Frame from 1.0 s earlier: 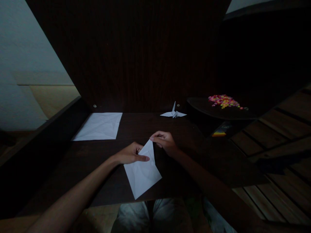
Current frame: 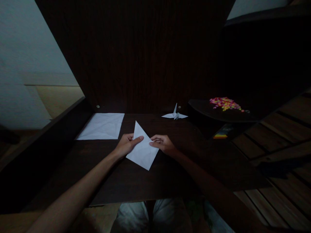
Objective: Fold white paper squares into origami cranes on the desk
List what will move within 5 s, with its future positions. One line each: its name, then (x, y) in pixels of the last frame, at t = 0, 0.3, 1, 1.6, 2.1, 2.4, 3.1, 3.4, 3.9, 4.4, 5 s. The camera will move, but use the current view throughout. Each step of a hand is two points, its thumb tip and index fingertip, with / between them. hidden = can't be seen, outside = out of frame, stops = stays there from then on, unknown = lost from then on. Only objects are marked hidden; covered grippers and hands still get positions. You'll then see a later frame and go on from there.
partly folded white origami paper: (143, 149) (143, 149) (143, 151) (143, 151) (144, 149) (144, 149) (144, 148) (149, 138) (147, 137) stops
left hand: (144, 138)/(143, 141) (144, 136)/(142, 142) (141, 138)/(139, 144) (140, 139)/(138, 144) (140, 135)/(138, 142) (137, 134)/(136, 140) (141, 135)/(140, 139) (144, 140)/(139, 125) (136, 145)/(143, 132) (139, 138)/(142, 131) (143, 146)/(144, 130)
right hand: (150, 145)/(149, 143) (150, 145)/(149, 143) (150, 146)/(150, 144) (150, 146)/(150, 145) (151, 144)/(150, 143) (151, 144)/(151, 142) (151, 144)/(149, 139) (155, 136)/(155, 134) (162, 140)/(154, 133) (162, 141)/(154, 133) (159, 138)/(155, 132)

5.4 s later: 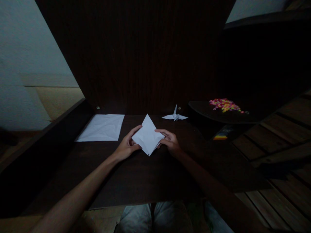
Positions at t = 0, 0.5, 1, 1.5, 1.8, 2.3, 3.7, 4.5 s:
partly folded white origami paper: (148, 136) (147, 136) (147, 136) (148, 138) (148, 140) (153, 145) (148, 146) (148, 151)
left hand: (144, 146)/(141, 126) (142, 142)/(142, 135) (142, 140)/(139, 131) (143, 140)/(141, 133) (143, 143)/(143, 134) (146, 151)/(149, 139) (145, 140)/(141, 132) (146, 148)/(142, 135)
right hand: (158, 141)/(155, 132) (157, 141)/(155, 134) (155, 143)/(154, 132) (157, 142)/(155, 131) (156, 141)/(155, 133) (157, 139)/(156, 136) (152, 141)/(154, 136) (151, 145)/(153, 132)

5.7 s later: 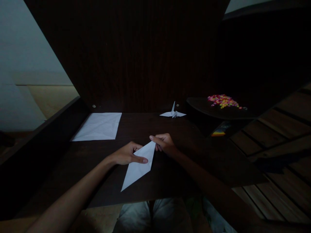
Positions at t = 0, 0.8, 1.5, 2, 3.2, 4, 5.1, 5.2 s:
partly folded white origami paper: (140, 164) (147, 146) (143, 154) (143, 159) (147, 153) (149, 149) (151, 131) (150, 131)
left hand: (147, 163)/(144, 161) (143, 152)/(141, 146) (148, 148)/(146, 147) (150, 152)/(148, 152) (150, 145)/(150, 148) (148, 142)/(150, 145) (151, 150)/(151, 147) (150, 150)/(150, 145)
right hand: (150, 137)/(155, 148) (160, 127)/(164, 138) (154, 130)/(159, 141) (152, 132)/(156, 143) (150, 135)/(153, 140) (154, 130)/(155, 135) stops

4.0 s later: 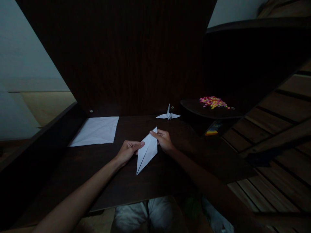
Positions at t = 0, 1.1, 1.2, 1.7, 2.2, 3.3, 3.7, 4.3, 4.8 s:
partly folded white origami paper: (147, 150) (148, 133) (148, 133) (147, 128) (147, 127) (149, 138) (148, 143) (145, 153) (143, 157)
left hand: (146, 144)/(147, 147) (149, 151)/(149, 148) (148, 151)/(148, 146) (147, 148)/(147, 144) (149, 153)/(148, 146) (148, 152)/(143, 157) (146, 138)/(146, 145) (144, 147)/(146, 148) (148, 152)/(147, 153)
right hand: (151, 132)/(153, 137) (151, 132)/(153, 135) (150, 133)/(152, 135) (146, 139)/(148, 140) (148, 136)/(151, 140) (151, 134)/(150, 134) (148, 140)/(148, 139) (147, 138)/(148, 140) (148, 136)/(150, 142)

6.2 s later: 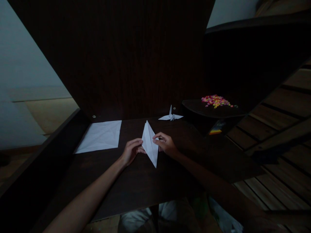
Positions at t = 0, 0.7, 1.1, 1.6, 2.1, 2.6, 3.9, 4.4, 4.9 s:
partly folded white origami paper: (150, 144) (150, 146) (149, 147) (149, 152) (153, 159) (153, 150) (155, 145) (156, 146) (157, 148)
left hand: (143, 142)/(146, 142) (148, 145)/(149, 141) (149, 145)/(149, 142) (151, 150)/(151, 147) (154, 157)/(155, 154) (154, 149)/(150, 149) (151, 146)/(149, 138) (152, 149)/(154, 145) (154, 150)/(156, 149)
right hand: (154, 140)/(154, 139) (150, 146)/(152, 141) (151, 144)/(152, 142) (149, 147)/(150, 137) (150, 149)/(152, 147) (155, 139)/(155, 140) (154, 140)/(152, 139) (155, 140)/(155, 137) (156, 137)/(157, 138)

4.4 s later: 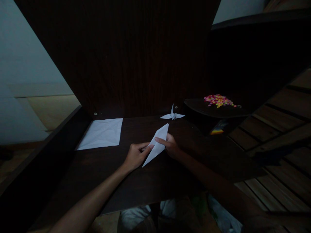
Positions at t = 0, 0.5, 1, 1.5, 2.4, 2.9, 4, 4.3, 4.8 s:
partly folded white origami paper: (157, 144) (158, 146) (155, 150) (159, 147) (159, 144) (151, 143) (151, 146) (153, 148) (154, 153)
left hand: (153, 147)/(155, 143) (155, 149)/(157, 147) (155, 149)/(157, 151) (156, 150)/(158, 151) (156, 150)/(156, 151) (151, 142)/(151, 144) (152, 144)/(154, 142) (155, 148)/(155, 145) (156, 153)/(156, 151)
right hand: (156, 139)/(156, 136) (158, 136)/(158, 137) (154, 141)/(156, 142) (159, 135)/(159, 136) (156, 138)/(158, 138) (154, 139)/(153, 138) (152, 144)/(153, 144) (152, 142)/(156, 146) (154, 139)/(157, 144)

